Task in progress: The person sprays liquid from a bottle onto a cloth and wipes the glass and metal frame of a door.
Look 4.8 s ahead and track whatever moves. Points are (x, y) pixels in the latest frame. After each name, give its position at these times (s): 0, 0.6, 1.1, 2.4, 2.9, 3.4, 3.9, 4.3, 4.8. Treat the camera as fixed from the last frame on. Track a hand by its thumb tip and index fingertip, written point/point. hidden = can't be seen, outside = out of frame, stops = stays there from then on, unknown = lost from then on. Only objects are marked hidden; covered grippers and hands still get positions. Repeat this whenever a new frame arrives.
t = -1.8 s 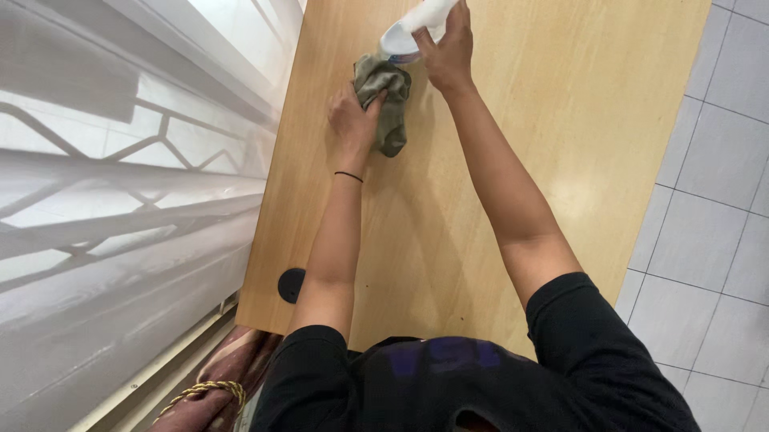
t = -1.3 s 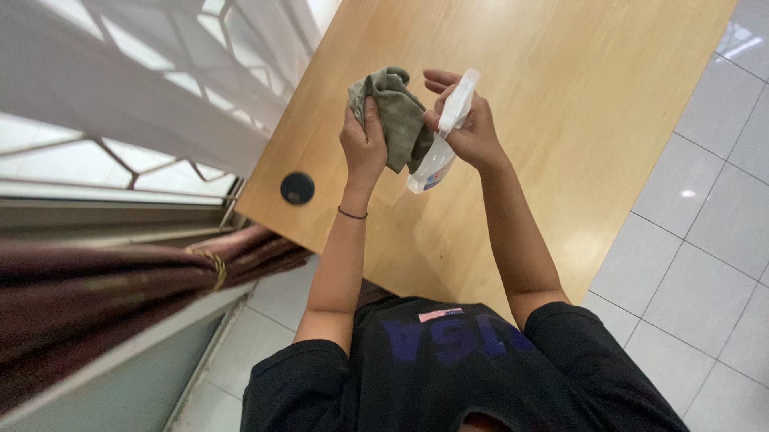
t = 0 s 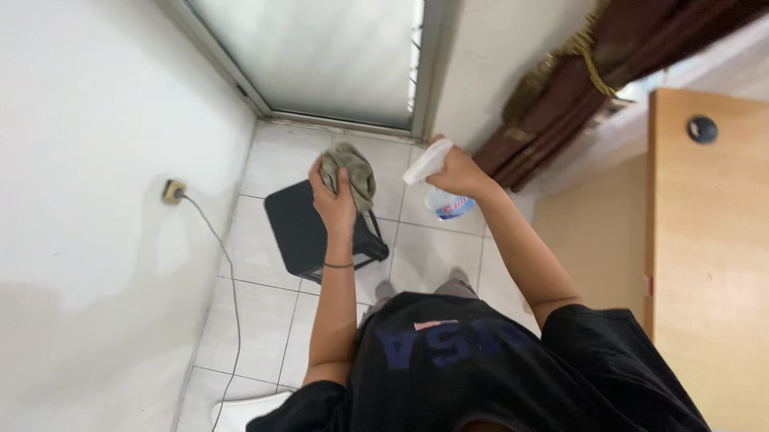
olive green cloth: (348, 174) (289, 80) outside outside outside outside outside outside outside
clear spray bottle with blue label: (442, 186) (346, 93) outside outside outside outside outside outside outside
left hand: (344, 169)/(322, 156) (287, 78)/(263, 64) outside outside outside outside outside outside outside
right hand: (427, 178)/(428, 154) (330, 55)/(337, 42) outside outside outside outside outside outside outside

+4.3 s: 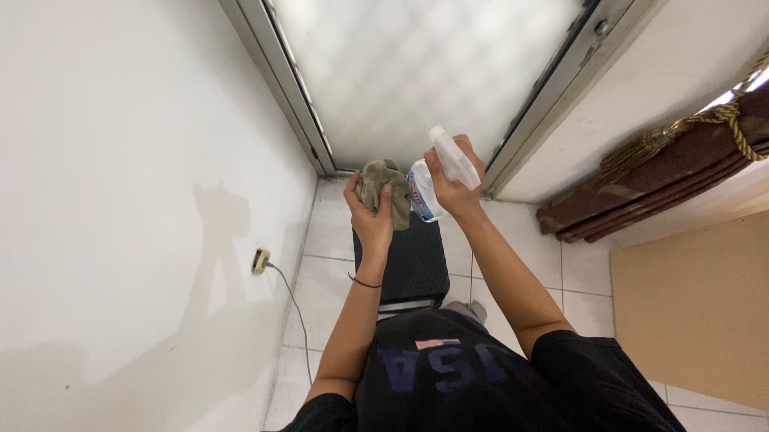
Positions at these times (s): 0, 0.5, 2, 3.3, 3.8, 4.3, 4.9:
olive green cloth: (383, 190) (379, 193) (414, 272) (407, 339) (381, 301) (366, 255) outside
clear spray bottle with blue label: (435, 182) (429, 187) (460, 300) (448, 354) (416, 312) (397, 305) (397, 305)
left hand: (387, 185)/(357, 172) (383, 190)/(354, 177) (417, 271)/(399, 245) (411, 347)/(386, 332) (382, 306)/(361, 296) (365, 256)/(346, 247) outside
right hand: (425, 151)/(431, 150) (433, 157)/(438, 149) (465, 268)/(469, 272) (431, 347)/(442, 336) (409, 309)/(422, 305) (387, 248)/(404, 238) outside

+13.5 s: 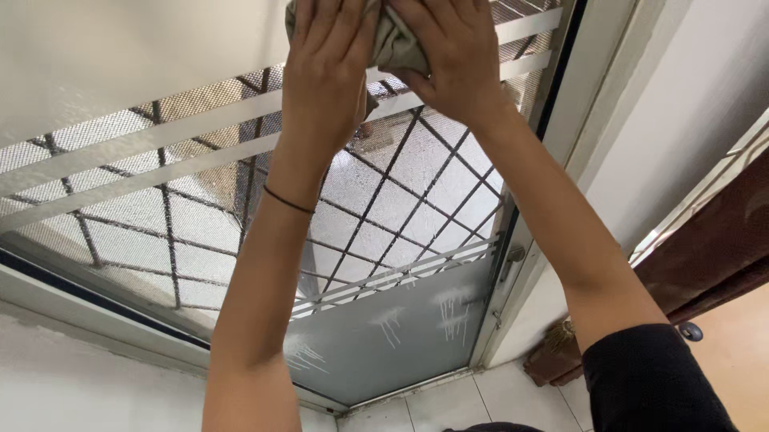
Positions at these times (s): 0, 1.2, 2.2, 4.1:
olive green cloth: (379, 34) (297, 70) (238, 114) (65, 228)
left hand: (354, 53)/(371, 3) (283, 101)/(282, 50) (221, 128)/(218, 96) (50, 251)/(36, 218)
right hand: (394, 73)/(399, 8) (348, 69)/(335, 44) unknown

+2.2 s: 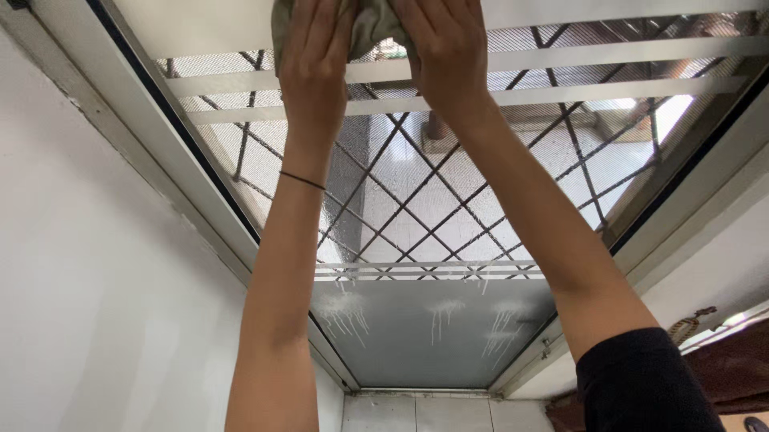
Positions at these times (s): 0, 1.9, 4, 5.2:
olive green cloth: (361, 24) (169, 80) (93, 141) (199, 179)
left hand: (339, 33)/outside (149, 97)/(148, 60) (91, 150)/(60, 119) (216, 200)/(186, 180)

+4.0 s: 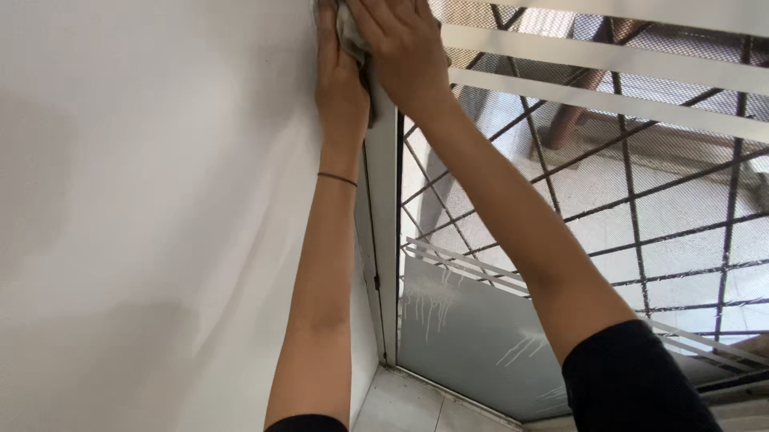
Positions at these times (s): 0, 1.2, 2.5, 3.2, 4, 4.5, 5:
olive green cloth: (352, 36) (412, 111) (436, 202) (464, 186) (516, 140) (486, 232) (558, 172)
left hand: (345, 44)/(332, 3) (410, 138)/(398, 107) (422, 224)/(425, 200) (452, 206)/(455, 180) (498, 165)/(509, 133) (477, 253)/(484, 225) (551, 184)/(558, 149)
right hand: (379, 26)/outside (422, 117)/(412, 98) (440, 214)/(430, 199) (477, 197)/(464, 182) (541, 153)/(532, 135) (504, 242)/(492, 231) (582, 176)/(579, 157)

